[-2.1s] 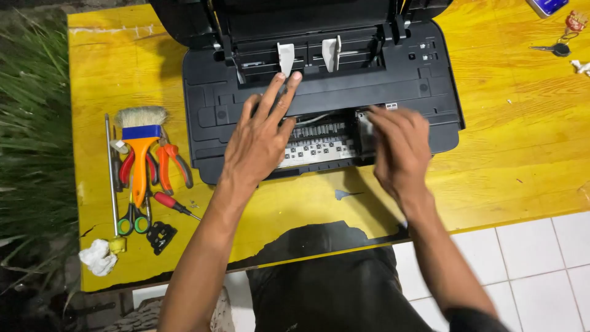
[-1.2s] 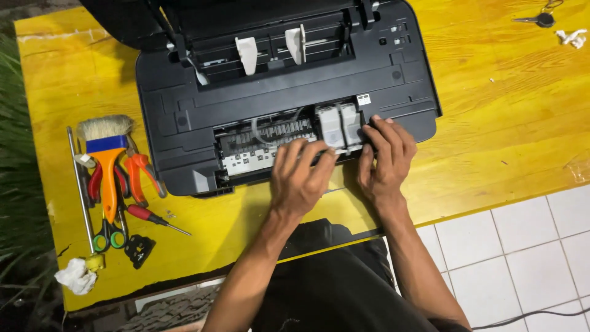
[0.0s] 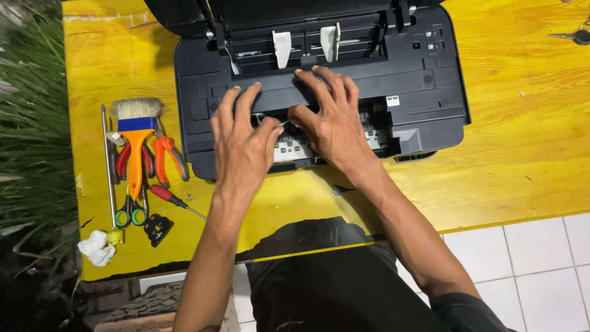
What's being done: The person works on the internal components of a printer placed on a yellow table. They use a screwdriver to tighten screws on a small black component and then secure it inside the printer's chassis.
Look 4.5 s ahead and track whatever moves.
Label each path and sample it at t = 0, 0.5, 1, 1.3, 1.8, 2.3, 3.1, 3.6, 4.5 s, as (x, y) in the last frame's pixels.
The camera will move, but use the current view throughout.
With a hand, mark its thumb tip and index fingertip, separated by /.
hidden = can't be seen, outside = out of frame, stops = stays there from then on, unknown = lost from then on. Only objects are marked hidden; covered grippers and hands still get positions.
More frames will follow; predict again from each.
ink cartridge carriage: (334, 129) (334, 129) (334, 129) (334, 129) (332, 130) (333, 130) (352, 127) (360, 126) (359, 126)
white ribbon cable: (284, 123) (277, 127) (262, 129) (275, 128) (277, 126) (293, 117) (290, 114) (288, 114) (283, 117)
left hand: (278, 126)/(274, 129) (262, 125)/(262, 126) (260, 122)/(258, 123) (260, 122)/(262, 122) (262, 123)/(264, 122) (293, 125)/(289, 119) (282, 118)/(276, 119) (268, 123)/(268, 121) (267, 122)/(268, 122)
right hand: (292, 116)/(296, 116) (292, 118)/(292, 116) (270, 122)/(277, 119) (320, 126)/(326, 103) (304, 159)/(331, 129) (308, 153)/(334, 124) (336, 145)/(350, 131) (342, 143)/(352, 130) (341, 140)/(350, 124)

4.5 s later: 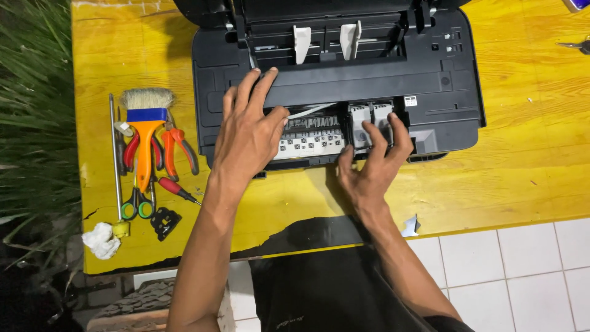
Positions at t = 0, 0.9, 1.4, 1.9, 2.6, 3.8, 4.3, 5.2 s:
white ribbon cable: (304, 113) (305, 121) (302, 117) (305, 120) (300, 116) (302, 132) stops
left hand: (282, 119)/(282, 119) (298, 128)/(297, 118) (287, 118)/(278, 119) (297, 122)/(285, 126) (287, 118)/(286, 116) (266, 160)/(268, 139) (223, 200)/(222, 188) (167, 226)/(155, 221)
right hand: (354, 140)/(365, 124) (313, 115)/(320, 114) (314, 113)/(323, 111) (308, 116)/(316, 114) (313, 114)/(309, 110) (275, 168)/(264, 164) (242, 189)/(239, 185) (179, 224)/(165, 217)

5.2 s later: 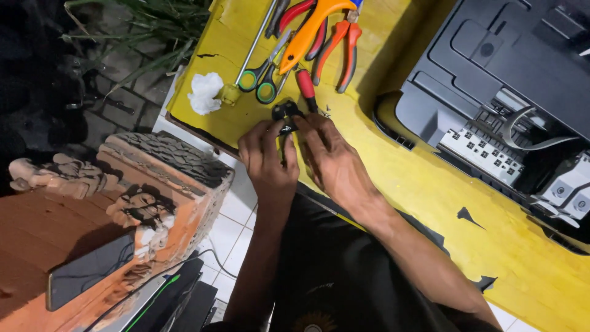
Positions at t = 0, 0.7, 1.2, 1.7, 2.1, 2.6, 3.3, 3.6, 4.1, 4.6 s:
small black plastic button assembly: (287, 114) (322, 141) (325, 137) (327, 137) (328, 137) (329, 138) (333, 136) (332, 137) (332, 136) (346, 134)
left hand: (290, 134)/(282, 120) (328, 159)/(325, 143) (332, 154)/(330, 152) (327, 153)/(320, 151) (328, 154)/(330, 143) (324, 158)/(334, 154) (334, 155)/(339, 153) (328, 157)/(340, 155) (330, 155)/(331, 148) (332, 147)/(338, 142)
right hand: (305, 141)/(296, 124) (341, 154)/(334, 150) (345, 152)/(339, 150) (345, 153)/(339, 151) (346, 153)/(339, 152) (348, 154)/(341, 150) (350, 153)/(344, 151) (349, 155)/(344, 151) (349, 155)/(344, 153) (359, 153)/(357, 149)

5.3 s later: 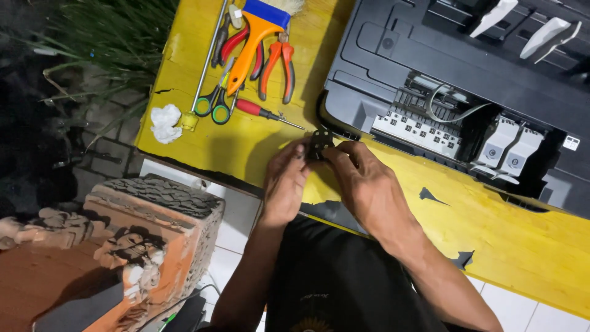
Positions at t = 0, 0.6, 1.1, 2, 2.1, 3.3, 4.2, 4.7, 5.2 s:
small black plastic button assembly: (320, 144) (317, 140) (347, 149) (424, 135) (459, 133) outside outside outside outside
left hand: (305, 145)/(314, 134) (308, 155)/(307, 136) (306, 151)/(320, 143) (397, 160)/(408, 153) (447, 150)/(463, 143) outside outside outside outside
right hand: (332, 163)/(326, 156) (332, 162)/(324, 156) (361, 167)/(367, 158) (431, 156)/(442, 150) (456, 156)/(468, 150) outside outside outside outside

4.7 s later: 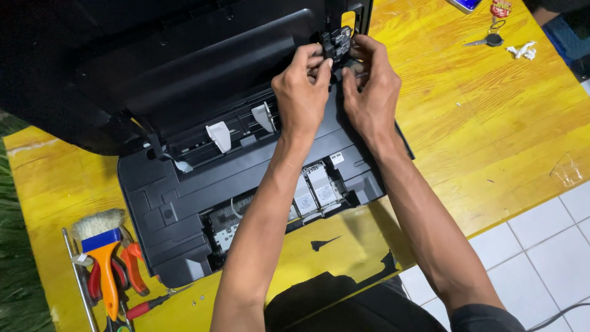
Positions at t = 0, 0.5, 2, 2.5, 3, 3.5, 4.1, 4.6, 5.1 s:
small black plastic button assembly: (337, 44) (338, 43) (345, 31) (344, 28) (344, 26) (345, 26) (344, 29) stops
left hand: (331, 61)/(323, 50) (330, 60)/(324, 48) (332, 47)/(327, 56) (332, 49)/(323, 48) (326, 64)/(331, 36) (323, 62)/(331, 36) (328, 65)/(331, 46) (305, 73)/(314, 51) (314, 71)/(326, 49)
right hand: (347, 69)/(358, 40) (359, 69)/(354, 53) (354, 73)/(352, 40) (352, 76)/(350, 40) (352, 75)/(351, 41) (353, 82)/(344, 42) (352, 79)/(344, 46) (348, 83)/(334, 46) (347, 78)/(335, 48)

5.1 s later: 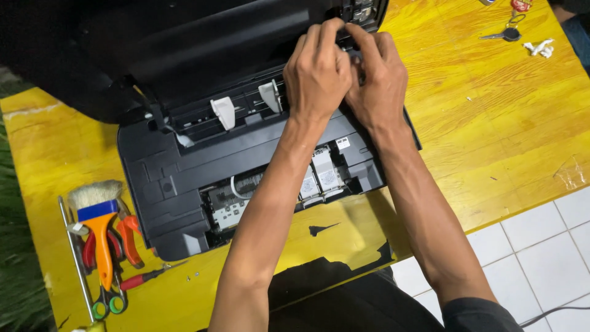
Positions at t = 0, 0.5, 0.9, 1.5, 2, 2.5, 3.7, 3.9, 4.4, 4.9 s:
red-handled screwdriver: (149, 275) (149, 275) (149, 275) (149, 275) (149, 275) (149, 275) (252, 210) (274, 196) (303, 193) (301, 199)
small metal screw: hidden hidden hidden (170, 286) (158, 302) (145, 320) hidden hidden (254, 161) (256, 164)
left hand: (325, 50)/(339, 27) (278, 181)/(280, 167) (184, 291)/(187, 287) (166, 291)/(158, 286) (171, 290)/(167, 292) (149, 313)/(144, 310) (235, 175)/(244, 168) (255, 160)/(263, 151) (248, 169)/(255, 152) (251, 167)/(261, 155)
right hand: (358, 60)/(349, 26) (302, 133)/(298, 140) (206, 282)/(204, 279) (186, 286)/(183, 280) (188, 275)/(177, 262) (202, 280)/(188, 269) (271, 214)/(277, 180) (275, 211)/(287, 165) (306, 206)/(300, 188) (303, 214)/(305, 202)

